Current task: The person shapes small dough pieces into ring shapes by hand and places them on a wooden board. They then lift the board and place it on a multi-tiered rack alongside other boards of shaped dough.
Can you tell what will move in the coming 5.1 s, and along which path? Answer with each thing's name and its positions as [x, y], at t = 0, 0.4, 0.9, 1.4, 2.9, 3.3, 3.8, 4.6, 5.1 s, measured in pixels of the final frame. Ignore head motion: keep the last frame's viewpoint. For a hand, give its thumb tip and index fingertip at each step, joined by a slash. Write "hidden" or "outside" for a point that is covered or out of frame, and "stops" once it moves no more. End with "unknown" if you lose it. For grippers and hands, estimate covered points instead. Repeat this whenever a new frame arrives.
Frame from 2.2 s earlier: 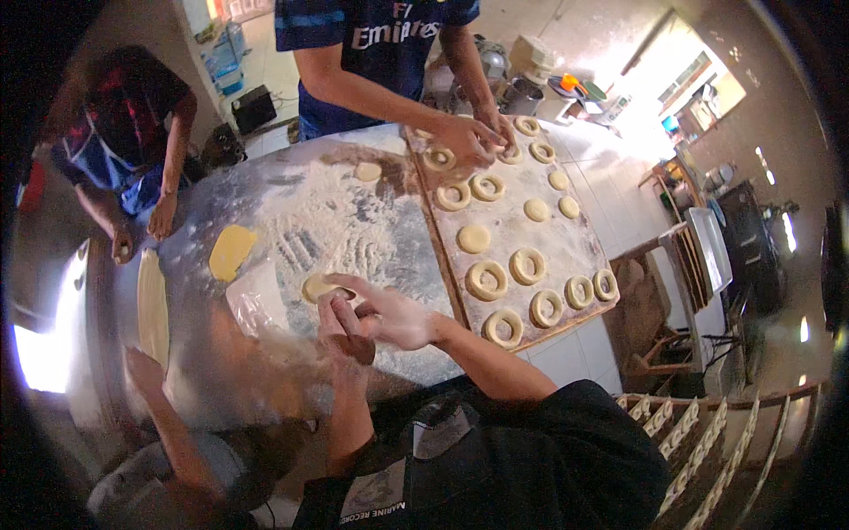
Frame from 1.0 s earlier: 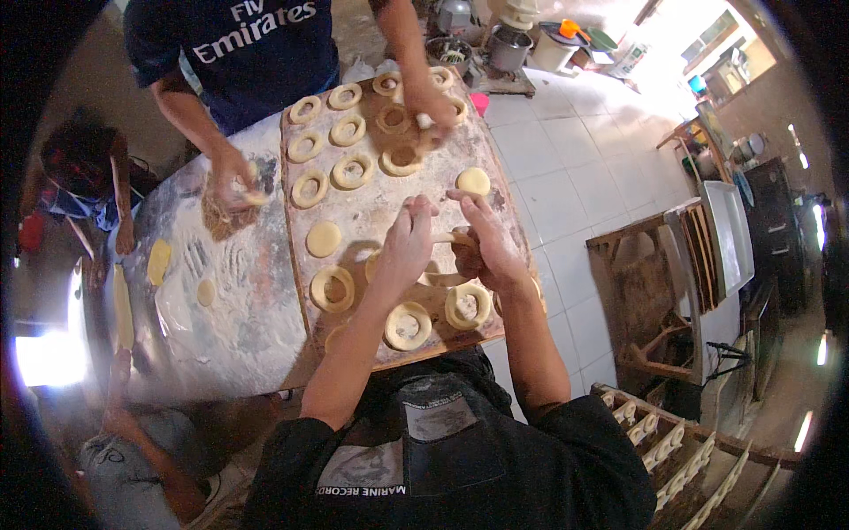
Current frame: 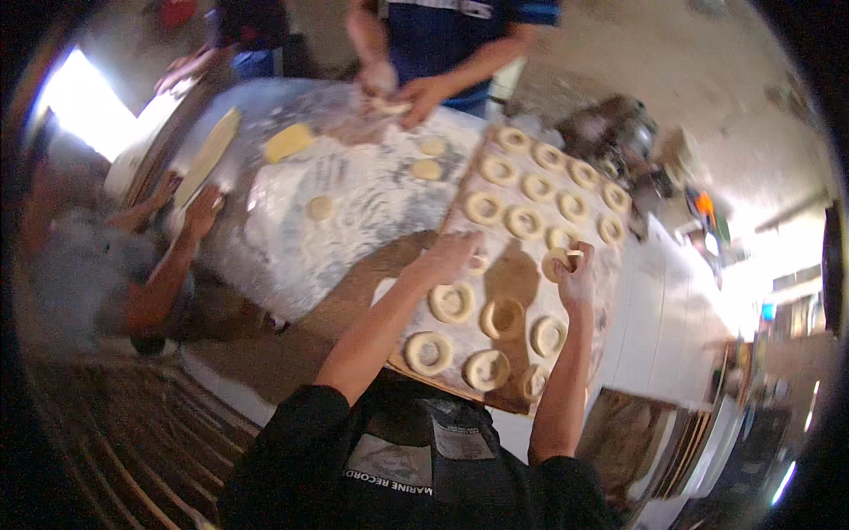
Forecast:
pale round dough piece: [474, 258] [331, 238] hidden hidden [329, 242] [329, 242] [329, 242] [324, 242] [315, 240]
pale round dough piece: [560, 262] [358, 200] [325, 193] [297, 204] [599, 357] [577, 352] [587, 352] stops
left hand: [477, 264]/[474, 242] [345, 240]/[345, 227] [330, 206]/[335, 199] [309, 201]/[299, 177] [610, 327]/[603, 315] [601, 328]/[590, 302] [572, 329]/[582, 290] [313, 250]/[310, 240] [307, 239]/[303, 219]
right hand: [551, 261]/[563, 245] [370, 199]/[377, 187] [342, 205]/[350, 184] [323, 188]/[329, 171] [637, 350]/[633, 328] [604, 347]/[632, 350] [586, 338]/[621, 327] [323, 245]/[336, 226] [317, 231]/[330, 201]

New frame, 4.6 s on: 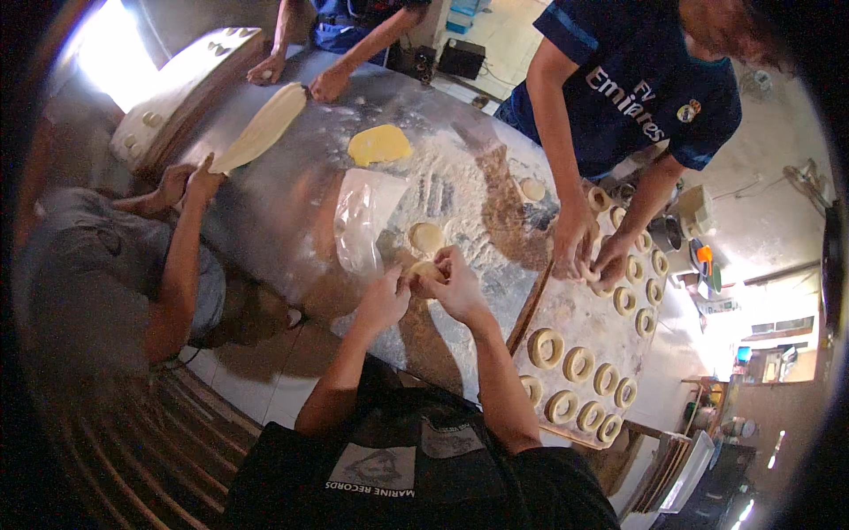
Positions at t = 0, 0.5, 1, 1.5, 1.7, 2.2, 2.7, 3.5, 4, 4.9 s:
pale round dough piece: [424, 274] [436, 280] [465, 294] [582, 337] [606, 342] [600, 331] [591, 322] stops
pale round dough piece: [426, 237] [426, 237] [426, 237] [426, 237] [426, 237] [426, 237] [426, 237] [434, 245] [449, 259] [458, 278]
left hand: [407, 279]/[400, 265] [425, 277]/[428, 255] [451, 262]/[460, 256] [575, 300]/[572, 301] [605, 310]/[600, 308] [620, 301]/[610, 289] [507, 282]/[490, 264] [428, 257]/[423, 246] [441, 257]/[441, 240] [459, 265]/[458, 239]
right hand: [426, 279]/[440, 258] [434, 268]/[452, 237] [473, 278]/[474, 251] [633, 334]/[613, 313] [655, 340]/[644, 316] [634, 304]/[618, 293] [569, 311]/[572, 299] [439, 258]/[455, 225] [446, 261]/[452, 239] [486, 291]/[480, 266]

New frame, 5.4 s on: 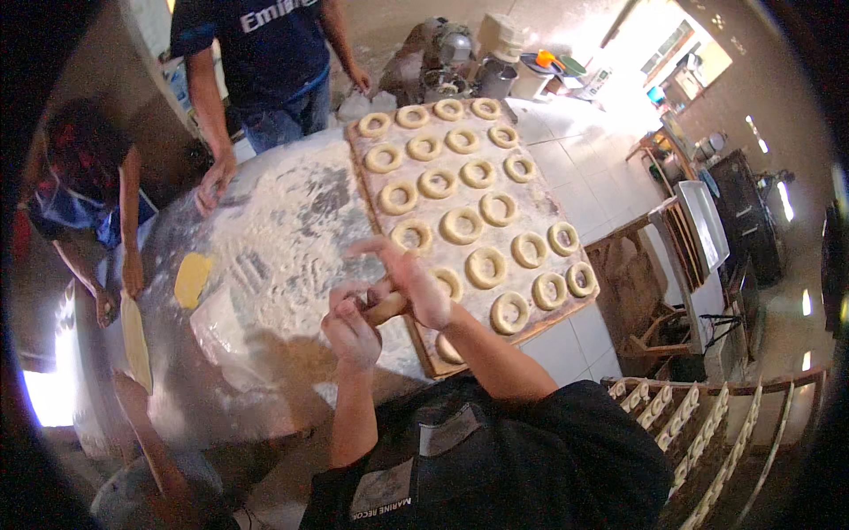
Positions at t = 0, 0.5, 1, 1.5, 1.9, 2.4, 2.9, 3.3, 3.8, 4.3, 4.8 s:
large floured wooden board: [470, 216] [470, 216] [470, 216] [470, 216] [470, 216] [468, 215] [475, 214] [482, 214] [545, 154] [533, 160] [355, 344]
pale dough ring: [529, 249] [529, 249] [529, 249] [529, 249] [529, 249] [524, 251] [535, 246] [547, 242] [604, 190] [559, 255] [483, 345]
pale round dough piece: [460, 225] [460, 225] [460, 225] [460, 225] [460, 225] [458, 225] [465, 222] [479, 226] [544, 171] [472, 258] [383, 360]
pale round dough piece: [562, 238] [562, 238] [562, 238] [562, 238] [562, 238] [562, 240] [573, 236] [580, 228] [624, 193] [584, 256] [508, 351]
pale round dough piece: [385, 309] [544, 231] [565, 197] [529, 205] [530, 205] [537, 200] [545, 197] [552, 190] [599, 159] [540, 219] [438, 316]
left hand: [342, 300]/[363, 286] [521, 214]/[517, 214] [558, 185]/[547, 185] [521, 178]/[487, 170] [530, 204]/[496, 170] [406, 320]/[389, 336] [393, 320]/[383, 323] [442, 341]/[438, 335] [539, 282]/[528, 268] [562, 340]/[541, 307] [483, 447]/[459, 446]
right hand: [393, 253]/[359, 241] [540, 209]/[532, 190] [585, 181]/[560, 172] [535, 185]/[545, 166] [530, 199]/[541, 170] [572, 220]/[564, 236] [592, 211]/[563, 232] [611, 198]/[569, 207] [666, 159]/[634, 159] [668, 160]/[636, 151] [518, 199]/[464, 201]

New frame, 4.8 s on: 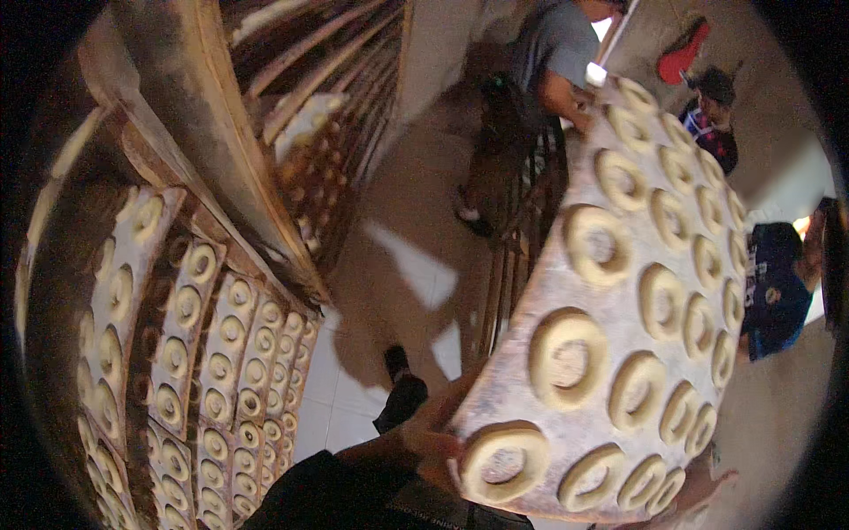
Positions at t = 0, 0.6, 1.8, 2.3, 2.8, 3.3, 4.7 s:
large floured wooden board: [663, 285] [437, 126] [335, 70] [344, 36] [369, 62] [419, 63] hidden
pale dough ring: [679, 412] [516, 158] [361, 93] [375, 46] [387, 39] hidden hidden
pale round dough piece: [662, 302] [422, 121] [299, 86] [319, 41] hidden hidden hidden
pale round dough piece: [702, 429] [560, 147] [386, 65] [399, 30] [413, 25] hidden hidden
pale round dough piece: [724, 358] [526, 103] [344, 47] [375, 9] hidden hidden hidden
left hand: [455, 388]/[452, 353] [331, 281]/[323, 264] [374, 169]/[340, 185] [377, 182]/[349, 164] [379, 141]/[350, 137] [393, 137]/[365, 144] [627, 371]/[632, 373]
right hand: [733, 464]/[704, 433] [638, 163]/[581, 167] [455, 104]/[451, 105] [449, 66]/[436, 61] [441, 61]/[432, 55] [464, 58]/[445, 57] [623, 393]/[626, 403]

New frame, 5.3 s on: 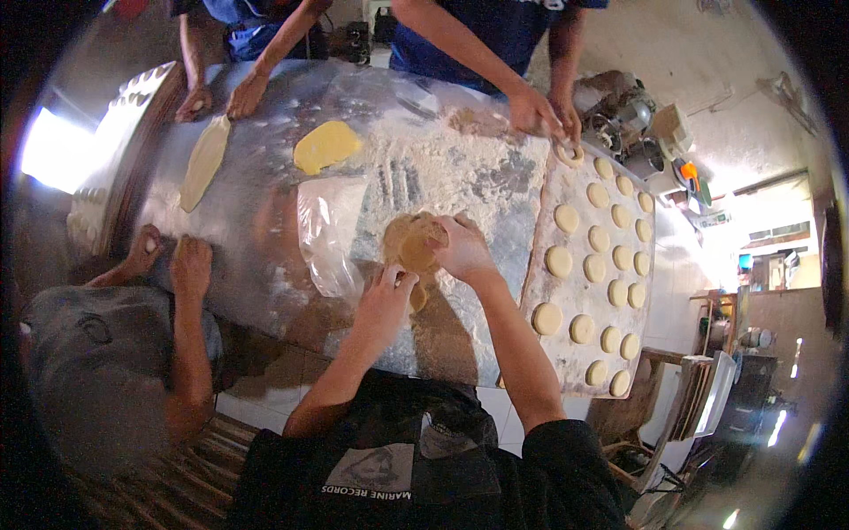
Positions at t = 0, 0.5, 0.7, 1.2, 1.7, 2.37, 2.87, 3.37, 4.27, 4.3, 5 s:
pale round dough piece: [422, 245] [441, 257] [455, 278] [464, 321] [566, 376] [603, 392] [603, 393] [577, 378] [535, 367] stops
pale dough disc: [547, 318] [547, 318] [547, 318] [547, 318] [547, 318] [547, 318] [547, 318] [547, 318] [542, 319] [543, 317] [393, 242]
pale round dough piece: [582, 329] [582, 329] [582, 329] [582, 329] [582, 329] [582, 329] [582, 329] [582, 329] [567, 322] [566, 322] [440, 247]
left hand: [405, 295]/[410, 280] [439, 264]/[439, 256] [450, 286]/[450, 267] [466, 316]/[458, 278] [550, 343]/[544, 337] [593, 365]/[590, 356] [596, 370]/[586, 359] [573, 349]/[561, 346] [537, 327]/[539, 302] [540, 322]/[545, 300] [389, 238]/[388, 217]
right hand: [436, 247]/[440, 221] [446, 271]/[461, 242] [465, 279]/[485, 247] [496, 318]/[493, 290] [599, 365]/[595, 321] [640, 380]/[623, 354] [626, 380]/[616, 349] [597, 358]/[588, 335] [575, 331]/[585, 324] [574, 328]/[583, 321] [448, 253]/[460, 235]

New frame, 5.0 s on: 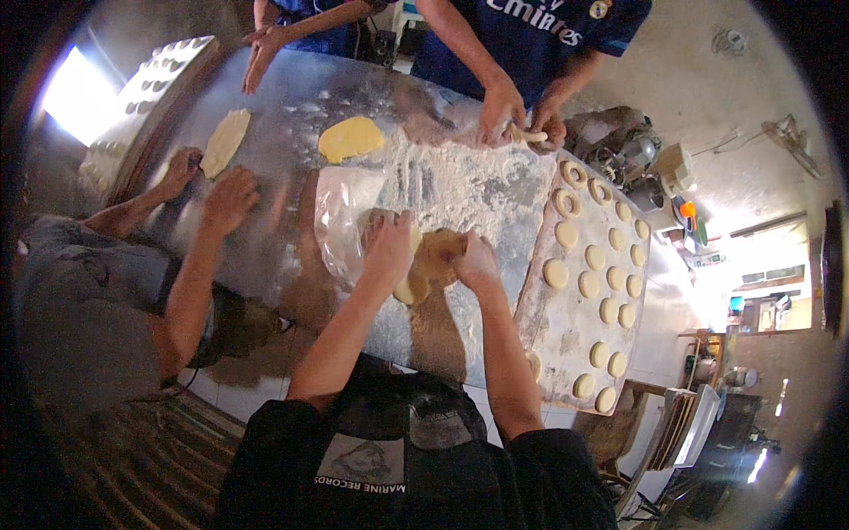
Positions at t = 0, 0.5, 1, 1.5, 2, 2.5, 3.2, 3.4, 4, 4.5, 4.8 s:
pale round dough piece: [448, 248] [446, 252] [432, 274] [491, 315] [575, 345] [589, 339] [548, 322] [536, 316] [536, 316] [536, 316] hidden
pale dough disc: [600, 354] [600, 354] [600, 354] [600, 354] [600, 354] [600, 354] [600, 354] [601, 352] [453, 253] hidden hidden
pale dough disc: [584, 386] [584, 386] [584, 386] [584, 386] [584, 386] [584, 386] [578, 383] [576, 383] [506, 254] [434, 207] [443, 203]
left hand: [402, 232]/[403, 212] [443, 265]/[440, 254] [433, 274]/[432, 242] [469, 293]/[473, 283] [555, 306]/[558, 295] [577, 297]/[566, 286] [563, 318]/[555, 288] [608, 349]/[607, 336] [464, 257]/[464, 245] [421, 232]/[418, 213] [438, 221]/[438, 211]
right hand: [455, 255]/[467, 239] [452, 264]/[465, 242] [456, 272]/[456, 241] [519, 300]/[507, 263] [579, 324]/[577, 304] [615, 314]/[598, 296] [569, 349]/[585, 336] [573, 378]/[583, 379] [505, 249]/[510, 239] [444, 212]/[451, 202] [452, 220]/[463, 195]

